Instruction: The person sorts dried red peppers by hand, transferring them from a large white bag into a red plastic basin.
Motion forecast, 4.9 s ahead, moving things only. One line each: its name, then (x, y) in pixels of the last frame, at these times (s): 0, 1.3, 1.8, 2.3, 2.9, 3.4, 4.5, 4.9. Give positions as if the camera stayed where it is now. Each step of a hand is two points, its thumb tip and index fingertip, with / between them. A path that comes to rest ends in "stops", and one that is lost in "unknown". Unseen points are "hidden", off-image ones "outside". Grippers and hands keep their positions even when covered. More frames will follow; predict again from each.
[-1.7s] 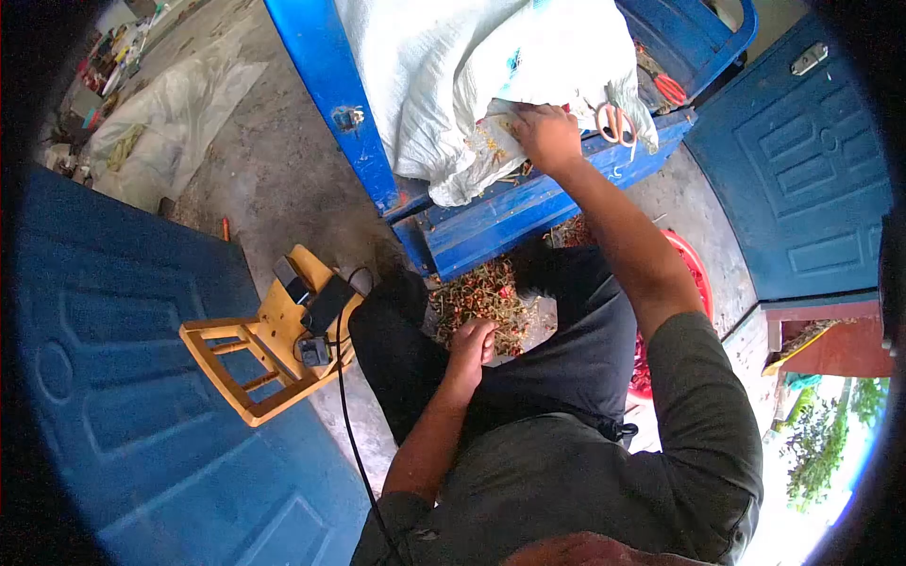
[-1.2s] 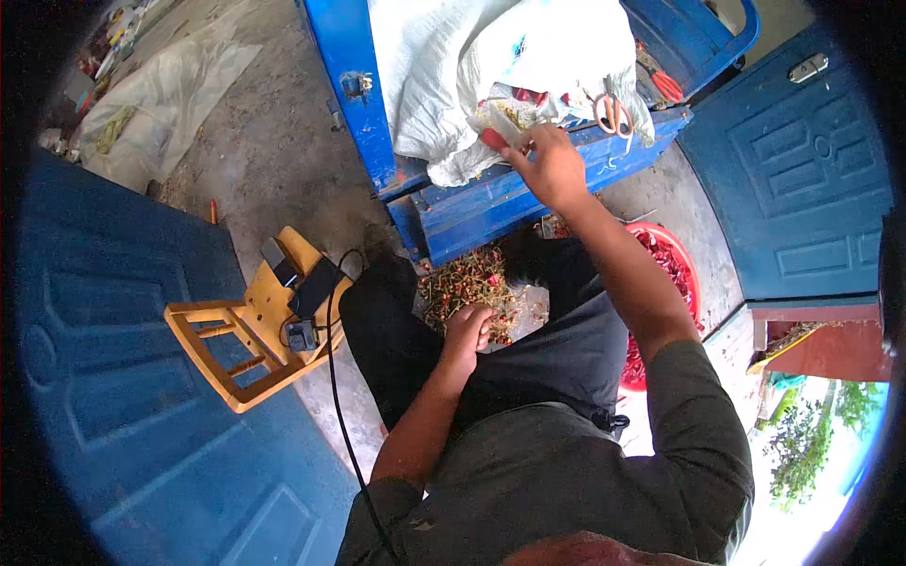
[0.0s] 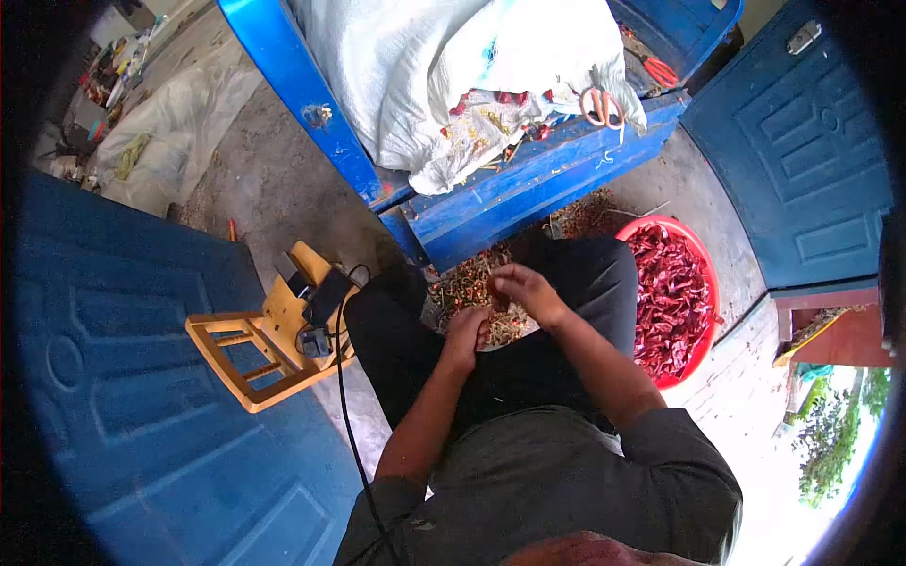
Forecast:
dried red pepper: (498, 294) (478, 324) (477, 325) (487, 316) (498, 297) (484, 300) hidden hidden
right hand: (501, 278)/(495, 281) (485, 317)/(490, 308) (480, 306)/(477, 305) (487, 296)/(485, 304) (509, 274)/(507, 280) (513, 272)/(514, 268) (634, 224)/(639, 215) (499, 109)/(511, 99)

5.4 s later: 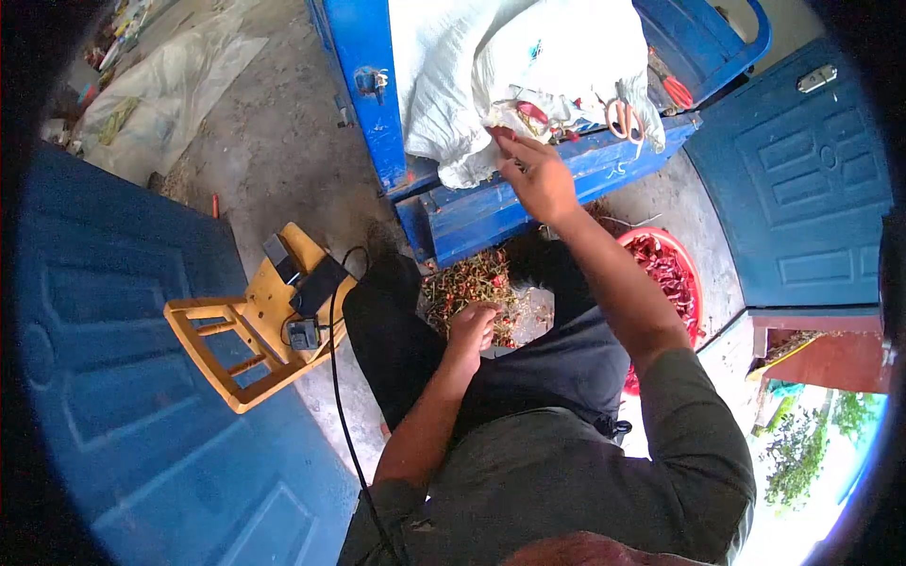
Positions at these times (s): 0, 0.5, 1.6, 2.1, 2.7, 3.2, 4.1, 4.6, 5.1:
dried red pepper: (503, 136) (509, 139) (615, 180) hidden hidden hidden hidden hidden hidden
dried red pepper: (532, 112) (532, 112) (532, 112) (532, 112) (535, 112) (500, 324) hidden hidden (507, 323)
left hand: (492, 311)/(497, 310) (492, 313)/(498, 313) (499, 311)/(505, 312) (503, 315)/(509, 312) (490, 312)/(496, 311) (497, 320)/(504, 320) (475, 323)/(484, 324) (497, 320)/(502, 322) (501, 318)/(508, 323)
right hand: (505, 162)/(508, 138) (525, 160)/(534, 142) (621, 185)/(613, 189) (623, 187)/(621, 182) (532, 114)/(538, 104) (516, 323)/(509, 312) (506, 353)/(500, 343) (511, 326)/(511, 324) (511, 310)/(509, 313)

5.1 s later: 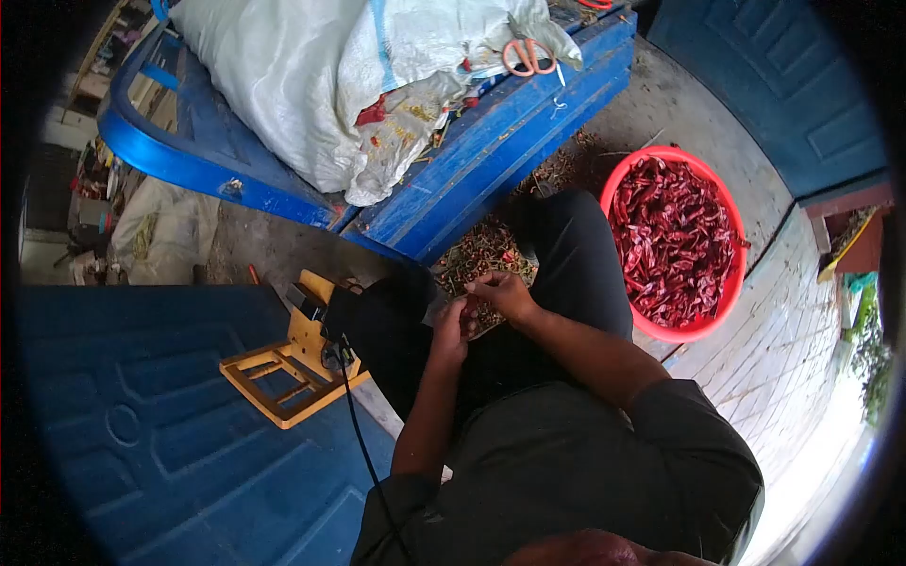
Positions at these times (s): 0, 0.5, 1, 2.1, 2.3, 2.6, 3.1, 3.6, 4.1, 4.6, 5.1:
dried red pepper: (371, 113) (371, 113) (371, 113) (371, 113) (377, 124) (388, 144) (464, 287) (460, 331) (467, 305) (462, 305) (457, 305)
left hand: (462, 298)/(471, 301) (461, 290)/(473, 288) (459, 295)/(468, 293) (451, 305)/(457, 298) (447, 305)/(453, 300) (452, 301)/(459, 296) (457, 299)/(463, 294) (451, 297)/(463, 299) (458, 289)/(469, 291) (451, 291)/(459, 297) (451, 290)/(459, 295)
right hand: (471, 288)/(473, 291) (479, 268)/(479, 271) (469, 299)/(462, 281) (365, 136)/(368, 111) (367, 136)/(379, 124) (381, 130)/(386, 134) (469, 279)/(464, 268) (459, 322)/(453, 312) (472, 288)/(477, 274) (460, 285)/(458, 286) (454, 287)/(455, 287)

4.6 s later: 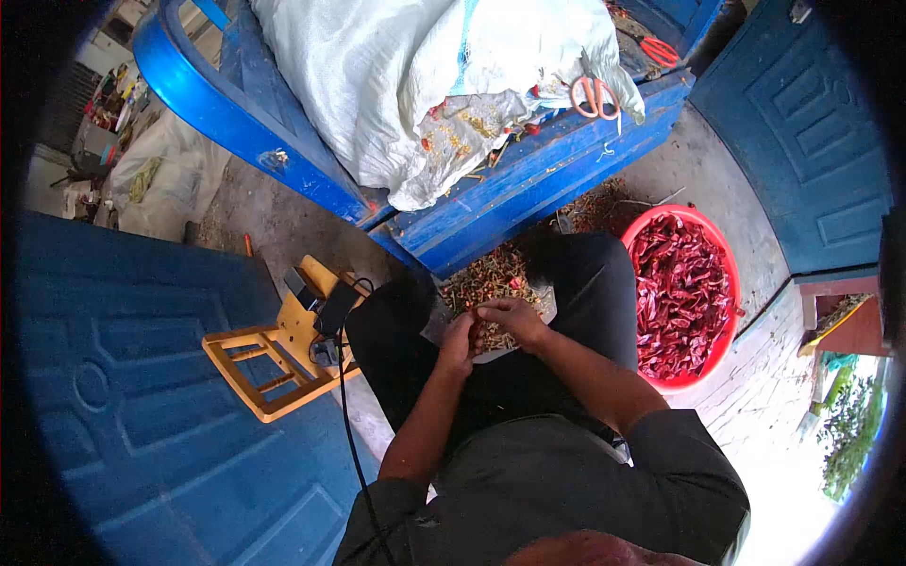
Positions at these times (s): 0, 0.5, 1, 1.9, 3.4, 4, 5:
dried red pepper: (478, 331) (475, 330) (485, 311) (489, 299) hidden hidden hidden
left hand: (470, 314)/(477, 322) (471, 313)/(478, 320) (480, 302)/(490, 308) (475, 298)/(485, 299) (474, 317)/(482, 316) stops
right hand: (483, 312)/(478, 311) (478, 313)/(477, 312) (489, 290)/(494, 296) (527, 257)/(530, 260) (495, 162)/(491, 146) (443, 105)/(449, 95) (522, 114)/(525, 117)

